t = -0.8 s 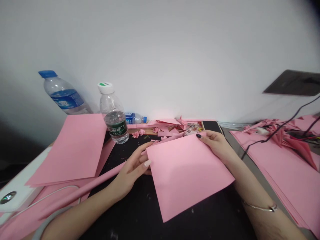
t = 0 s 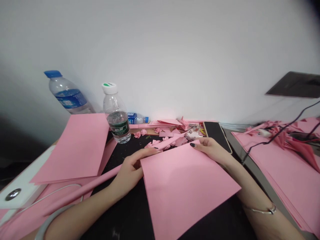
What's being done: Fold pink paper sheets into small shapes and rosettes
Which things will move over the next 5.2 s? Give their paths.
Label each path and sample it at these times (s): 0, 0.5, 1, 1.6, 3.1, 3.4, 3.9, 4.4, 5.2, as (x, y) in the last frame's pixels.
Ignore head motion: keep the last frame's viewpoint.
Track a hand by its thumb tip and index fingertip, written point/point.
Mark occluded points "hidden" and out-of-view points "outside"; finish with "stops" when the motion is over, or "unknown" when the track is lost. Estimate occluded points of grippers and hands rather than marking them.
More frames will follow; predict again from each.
pink paper sheet: (185, 188) (177, 174) (175, 189) (173, 194) (182, 197) (178, 196) (175, 198) (175, 199) (177, 196)
left hand: (152, 163)/(156, 151) (154, 159)/(154, 170) (158, 171)/(163, 164) (158, 178)/(167, 162) (166, 183)/(173, 175) (165, 175)/(168, 165) unknown

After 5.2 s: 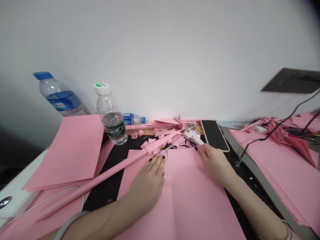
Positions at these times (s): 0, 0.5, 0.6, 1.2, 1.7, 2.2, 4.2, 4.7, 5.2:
pink paper sheet: (176, 197) (178, 197) (179, 197) (198, 193) (207, 193) (200, 190) (166, 181) (169, 197) (172, 212)
left hand: (163, 174)/(165, 161) (164, 175)/(168, 159) (164, 175)/(167, 159) (164, 175)/(168, 159) (164, 175)/(169, 159) (167, 171)/(172, 158) unknown
right hand: (200, 149)/(201, 154) (209, 169)/(212, 176) (209, 169)/(213, 177) (217, 172)/(221, 179) (222, 171)/(228, 179) (211, 158)/(216, 170) (177, 171)/(170, 150) (174, 177)/(169, 155) (175, 165)/(182, 175)

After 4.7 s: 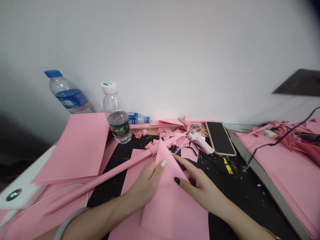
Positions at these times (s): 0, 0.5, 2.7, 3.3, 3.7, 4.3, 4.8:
pink paper sheet: (173, 200) (176, 216) (172, 208) (170, 193) (167, 181) (176, 190) (174, 179)
left hand: (167, 161)/(173, 161) (180, 190)/(180, 203) (172, 170)/(180, 181) (160, 157)/(163, 160) (154, 151)/(156, 162) (161, 155)/(167, 158) (164, 159)/(171, 153)
right hand: (178, 179)/(173, 156) (180, 168)/(186, 178) (177, 169)/(181, 184) (178, 167)/(192, 181) (183, 163)/(196, 176) (187, 166)/(194, 177) (182, 178)/(178, 154)

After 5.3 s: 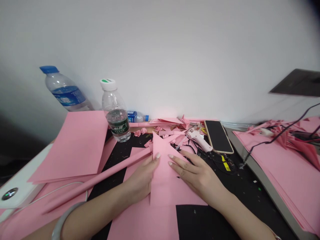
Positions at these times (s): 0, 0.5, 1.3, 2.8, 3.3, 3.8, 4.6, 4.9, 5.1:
pink paper sheet: (170, 180) (190, 172) (189, 197) stops
left hand: (162, 155)/(168, 149) (165, 159)/(167, 148) (175, 202)/(184, 205) (164, 191)/(174, 168) (164, 184)/(167, 166) (160, 175)/(165, 166) (161, 175)/(165, 163) (162, 177)/(166, 164) (161, 177)/(166, 165)
right hand: (182, 171)/(170, 163) (197, 157)/(191, 158) (196, 180)/(176, 171) (190, 201)/(171, 188) (190, 201)/(171, 188) (189, 200)/(171, 188) (190, 201)/(172, 189) (178, 189)/(168, 173) (171, 178)/(165, 163)

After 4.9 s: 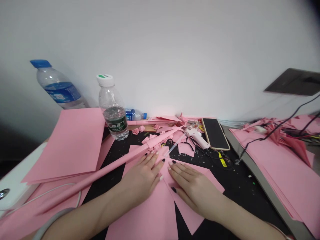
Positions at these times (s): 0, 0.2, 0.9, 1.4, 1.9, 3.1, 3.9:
left hand: (161, 174)/(164, 162) (160, 174)/(164, 163) (159, 174)/(165, 168) (159, 175)/(167, 171) (159, 175)/(168, 172) (158, 175)/(165, 172) (158, 175)/(165, 172)
right hand: (176, 185)/(167, 170) (170, 175)/(164, 161) (171, 175)/(164, 158) (170, 175)/(165, 157) (183, 178)/(180, 161) (170, 152)/(165, 152) (177, 153)/(169, 142)

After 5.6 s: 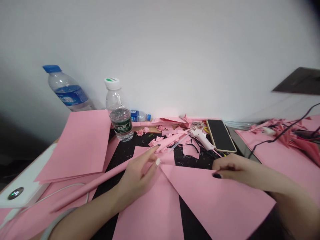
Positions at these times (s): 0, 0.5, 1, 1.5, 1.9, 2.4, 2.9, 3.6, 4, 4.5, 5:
pink paper sheet: (222, 199) (171, 163) (171, 165) (165, 152) (166, 152) (184, 154) (184, 165) (165, 166) (164, 181) (169, 184) (166, 188)
left hand: (157, 162)/(160, 150) (159, 159)/(161, 145) (159, 163)/(158, 149) (156, 159)/(152, 143) (157, 162)/(156, 148) unknown
right hand: (210, 163)/(218, 170) (184, 149)/(179, 143) (189, 156)/(186, 154) (189, 162)/(185, 150) (191, 160)/(188, 149) (214, 148)/(205, 143) (195, 147)/(192, 151) (188, 158)/(188, 166) (195, 159)/(187, 158) (188, 162)/(185, 157) (184, 164)/(181, 167)

